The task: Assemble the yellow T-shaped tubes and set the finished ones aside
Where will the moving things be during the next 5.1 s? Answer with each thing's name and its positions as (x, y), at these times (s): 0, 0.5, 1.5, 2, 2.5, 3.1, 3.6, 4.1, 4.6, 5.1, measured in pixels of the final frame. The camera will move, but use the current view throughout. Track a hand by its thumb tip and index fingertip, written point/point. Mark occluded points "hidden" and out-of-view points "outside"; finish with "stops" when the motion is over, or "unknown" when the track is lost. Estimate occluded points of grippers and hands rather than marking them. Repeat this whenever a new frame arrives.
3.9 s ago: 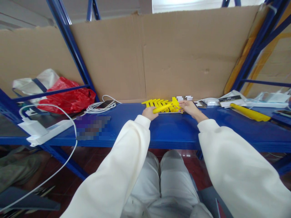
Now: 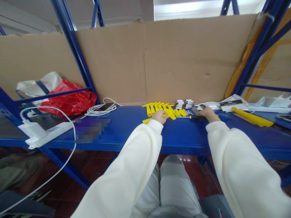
gray metal blade: (195, 110) (188, 110) (172, 111) stops

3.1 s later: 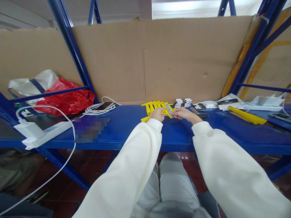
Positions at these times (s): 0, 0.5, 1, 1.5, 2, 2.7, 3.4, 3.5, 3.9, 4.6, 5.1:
gray metal blade: (169, 110) (169, 109) (170, 108) (170, 108) (170, 109) (175, 112) (175, 111) stops
small yellow clamp plate: hidden hidden hidden hidden hidden hidden hidden hidden (183, 111) (182, 110) (183, 105)
left hand: (165, 114)/(167, 108) (164, 114)/(166, 108) (163, 113)/(166, 108) (164, 114)/(168, 109) (164, 113)/(169, 109) (168, 115)/(173, 112) (168, 114)/(173, 110) (167, 113)/(171, 109) stops

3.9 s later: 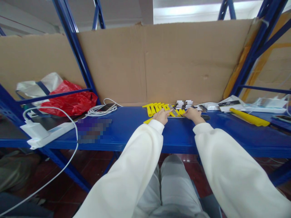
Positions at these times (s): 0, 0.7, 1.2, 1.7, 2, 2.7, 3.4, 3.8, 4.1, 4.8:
small yellow clamp plate: (184, 112) (183, 112) (184, 106) (182, 107) (176, 110) (173, 112) stops
right hand: (183, 114)/(185, 114) (183, 114)/(184, 113) (188, 103)/(185, 103) (178, 105)/(180, 105) (170, 106)/(176, 108) (166, 110)/(175, 112) (167, 110)/(176, 109) (169, 110)/(174, 111) (169, 111)/(174, 111) (169, 112)/(174, 112)

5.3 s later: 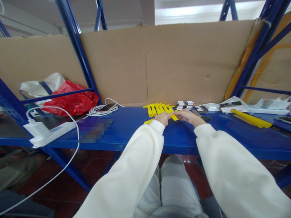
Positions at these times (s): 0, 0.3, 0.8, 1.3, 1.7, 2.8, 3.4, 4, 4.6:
small yellow clamp plate: (173, 116) (174, 116) (174, 115) (175, 117) (175, 116) (175, 117) (176, 119) stops
right hand: (170, 114)/(175, 113) (191, 107)/(189, 108) (193, 115)/(190, 115) (197, 111)/(196, 111) (197, 110)/(195, 111) (190, 114)/(191, 113) (180, 109)/(182, 111) (174, 112)/(175, 114) (175, 112)/(176, 113)

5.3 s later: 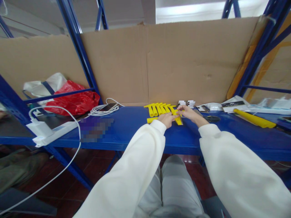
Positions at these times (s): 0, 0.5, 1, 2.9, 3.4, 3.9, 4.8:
yellow T-shaped scraper handle: (170, 119) (169, 117) (170, 116) (169, 115) (168, 115) (169, 115) (164, 110)
small yellow clamp plate: (178, 120) (177, 117) (176, 115) (176, 115) (176, 115) (176, 115) (167, 96)
left hand: (173, 119)/(178, 117) (171, 118)/(176, 114) (171, 117)/(173, 111) (171, 118)/(174, 110) (171, 117)/(173, 110) (171, 118)/(174, 110) (169, 103)/(170, 102)

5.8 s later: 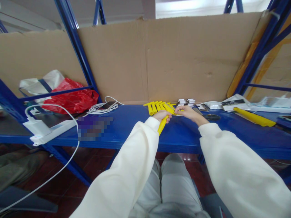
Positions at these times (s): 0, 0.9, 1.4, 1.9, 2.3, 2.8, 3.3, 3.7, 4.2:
black and yellow screwdriver: hidden hidden (197, 116) (196, 110) (195, 105) (202, 100) (198, 95) (193, 96) (194, 90)
left hand: (171, 116)/(171, 113) (172, 114)/(172, 110) (170, 113)/(167, 109) (168, 112)/(163, 109) (166, 110)/(161, 108) (164, 111)/(161, 108) (160, 109)/(158, 106) stops
right hand: (173, 112)/(175, 113) (172, 110)/(172, 109) (193, 114)/(193, 113) unknown

